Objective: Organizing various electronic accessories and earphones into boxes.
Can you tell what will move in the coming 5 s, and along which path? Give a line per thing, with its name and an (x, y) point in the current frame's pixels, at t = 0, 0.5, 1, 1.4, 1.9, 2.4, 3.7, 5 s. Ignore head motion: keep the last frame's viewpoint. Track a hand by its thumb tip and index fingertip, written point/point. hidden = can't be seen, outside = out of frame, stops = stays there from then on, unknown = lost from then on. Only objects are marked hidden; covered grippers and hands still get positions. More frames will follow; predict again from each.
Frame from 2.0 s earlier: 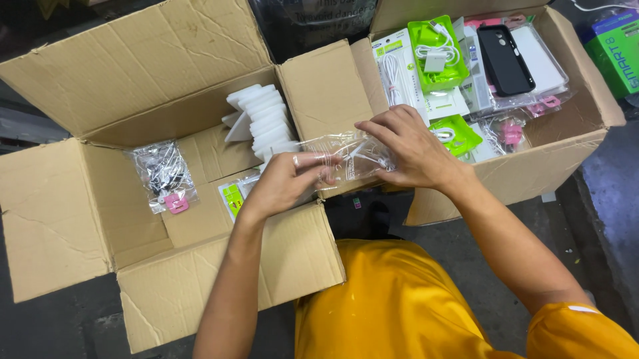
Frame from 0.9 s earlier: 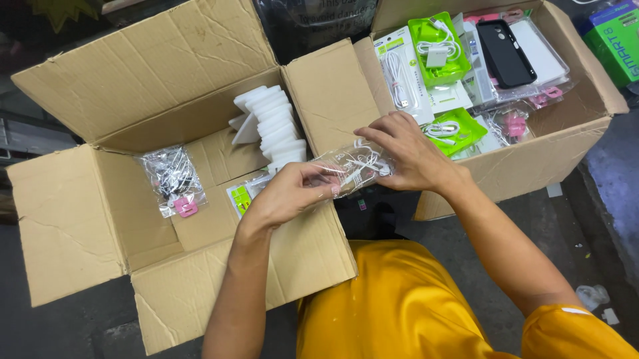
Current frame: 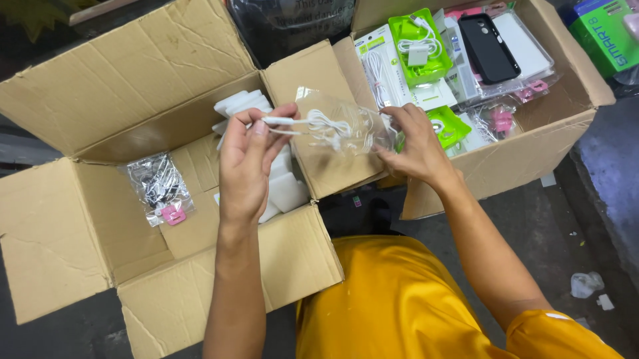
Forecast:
white wired earphones: (319, 128) (307, 118) (339, 118) (348, 114) (337, 115) stops
clear plastic bag with pink tab: (347, 128) (392, 103) (394, 111) (379, 114) (352, 113) (353, 107) (370, 155) (329, 181)
left hand: (260, 123)/(267, 118) (255, 95)/(265, 90) (306, 111)/(305, 109) (328, 117)/(320, 108) (333, 131)/(335, 131) (340, 155)/(344, 152) (326, 157)/(325, 150) (275, 160)/(273, 139)
right hand: (377, 149)/(384, 110) (403, 129)/(424, 103) (389, 143)/(414, 112) (373, 153)/(402, 111) (361, 157)/(384, 107) (389, 119)/(386, 115) (386, 137)/(383, 121) (355, 168)/(361, 145)

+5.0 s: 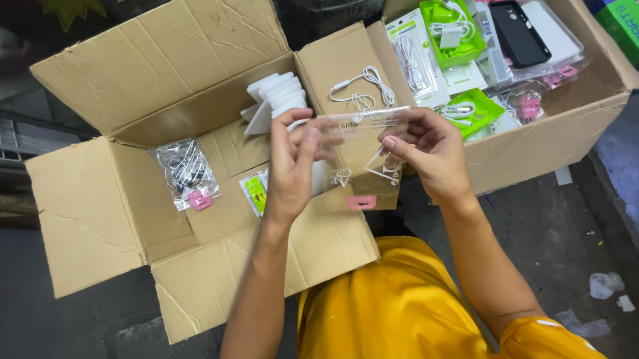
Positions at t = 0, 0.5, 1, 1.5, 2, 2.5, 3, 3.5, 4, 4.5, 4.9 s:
clear plastic bag with pink tab: (363, 155) (359, 162) (391, 162) (463, 120) (502, 72) (532, 106) (514, 114) (510, 116) (512, 116) (511, 103) (513, 108)
left hand: (313, 133)/(309, 113) (350, 171)/(329, 137) (381, 164)/(360, 135) (443, 123)/(433, 101) (493, 93)/(481, 76) (492, 94)/(487, 83) (499, 97)/(494, 89) (523, 95)/(522, 87) (520, 99)/(517, 92) (506, 101)/(503, 95) (481, 100)/(481, 93)
right hand: (390, 142)/(395, 119) (371, 178)/(376, 150) (408, 165)/(413, 149) (504, 103)/(493, 91) (543, 56)/(527, 57) (561, 72)/(550, 77) (528, 93)/(519, 95) (530, 106)/(521, 97) (530, 114)/(522, 104) (503, 124)/(489, 117) (531, 89)/(521, 81)

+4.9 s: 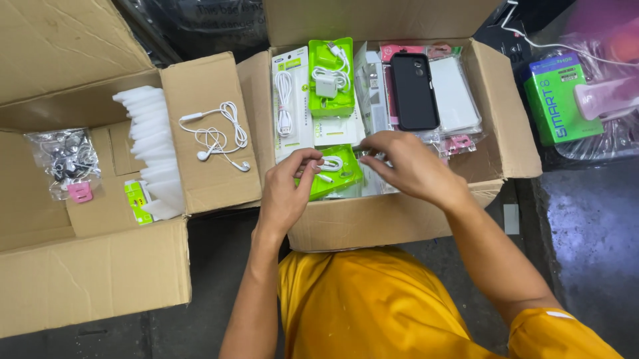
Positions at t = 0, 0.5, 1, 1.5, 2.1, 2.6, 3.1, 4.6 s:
white wired earphones: (219, 135) (219, 135) (229, 133) (246, 161) (315, 167) (388, 127) (328, 168) (367, 159)
left hand: (314, 162)/(319, 153) (238, 149)/(222, 137) (246, 159)/(240, 152) (236, 173)/(232, 170) (293, 179)/(286, 158) (295, 206)/(295, 199) (319, 184)/(317, 173) (341, 163)/(341, 148)
right hand: (362, 161)/(362, 149) (276, 169)/(276, 164) (271, 162)/(268, 139) (246, 203)/(250, 136) (308, 183)/(303, 176) (388, 133)/(372, 141) (341, 172)/(322, 163) (369, 176)/(377, 172)

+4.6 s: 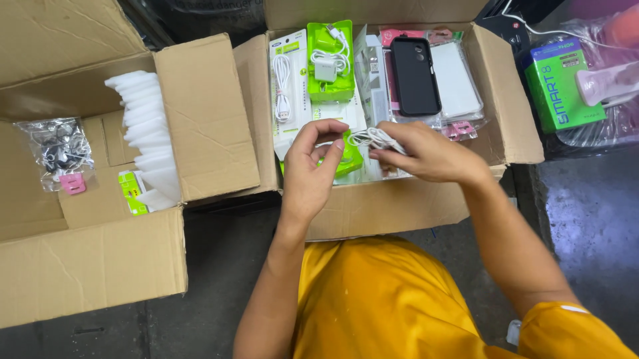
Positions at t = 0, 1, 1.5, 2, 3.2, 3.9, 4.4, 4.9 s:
black wired earphones: (60, 153) (60, 153) (60, 153) (60, 153) (60, 153) (88, 138) (127, 146) (157, 149)
clear plastic bag with pink tab: (59, 156) (59, 156) (59, 156) (59, 156) (59, 156) (91, 139) (128, 147) (156, 152)
clear bag of white earphones: hidden hidden hidden hidden hidden hidden (94, 143) (107, 133)
left hand: (343, 143)/(343, 127) (330, 159)/(334, 151) (328, 157)/(332, 151) (320, 159)/(326, 152) (125, 167)/(129, 158) (105, 175)/(112, 147) (141, 183)/(146, 168) (129, 156)/(126, 140)
right hand: (372, 156)/(380, 152) (382, 169)/(386, 145) (396, 169)/(387, 158) (389, 164)/(380, 157) (144, 187)/(144, 177) (126, 203)/(133, 193) (132, 196)/(137, 186) (136, 192)/(143, 183)

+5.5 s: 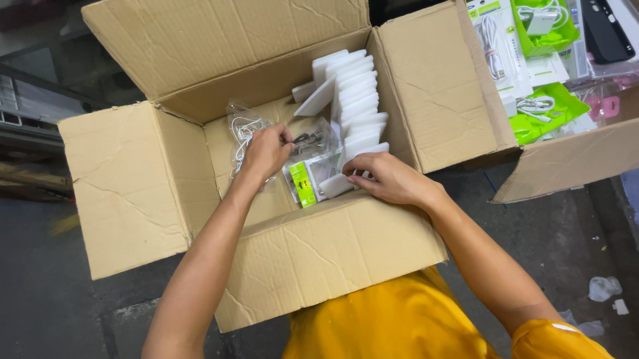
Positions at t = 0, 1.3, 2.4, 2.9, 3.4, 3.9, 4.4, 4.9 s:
black wired earphones: (304, 141) (369, 152) (407, 168) (445, 144) (439, 126) (450, 125) (481, 127) (506, 113)
clear plastic bag with pink tab: (308, 145) (369, 150) (404, 171) (445, 147) (419, 128) (426, 123) (440, 127) (472, 118)
left hand: (292, 145)/(287, 140) (348, 171)/(323, 125) (349, 151)/(349, 148) (361, 133)/(372, 136) (363, 136)/(374, 135) (379, 136)/(387, 137) (377, 144)/(379, 144) (462, 149)/(442, 129)
right hand: (349, 181)/(345, 174) (390, 151)/(385, 139) (432, 158)/(418, 149) (460, 124)/(445, 118) (450, 155)/(448, 86) (459, 151)/(448, 88) (494, 144)/(472, 101) (508, 135)/(488, 91)

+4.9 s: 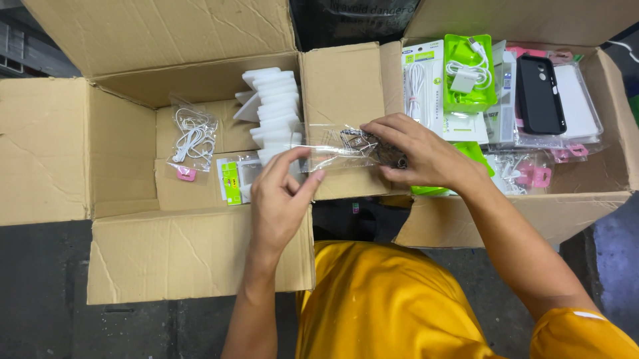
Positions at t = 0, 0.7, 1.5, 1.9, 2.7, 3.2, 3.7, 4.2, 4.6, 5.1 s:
black wired earphones: (377, 150) (382, 149) (379, 162) (358, 156) (371, 166) (348, 151) (363, 150) (368, 144) stops
clear plastic bag with pink tab: (345, 148) (352, 150) (358, 164) (367, 148) (395, 146) (433, 128) (414, 128) (380, 121) (379, 130) (384, 154)
left hand: (319, 174)/(307, 152) (314, 167)/(322, 164) (317, 165)/(338, 164) (297, 172)/(306, 158) (337, 177)/(335, 167) (317, 160)/(309, 154) (338, 171)/(332, 156) (370, 160)/(365, 150) (355, 154)/(355, 155) (358, 158)/(357, 150)
right hand: (384, 171)/(365, 126) (394, 174)/(368, 121) (394, 178)/(371, 134) (403, 171)/(386, 124) (438, 163)/(433, 121) (463, 152)/(477, 112) (417, 169)/(455, 116) (374, 190)/(427, 112) (412, 163)/(412, 128) (425, 145)/(416, 143)

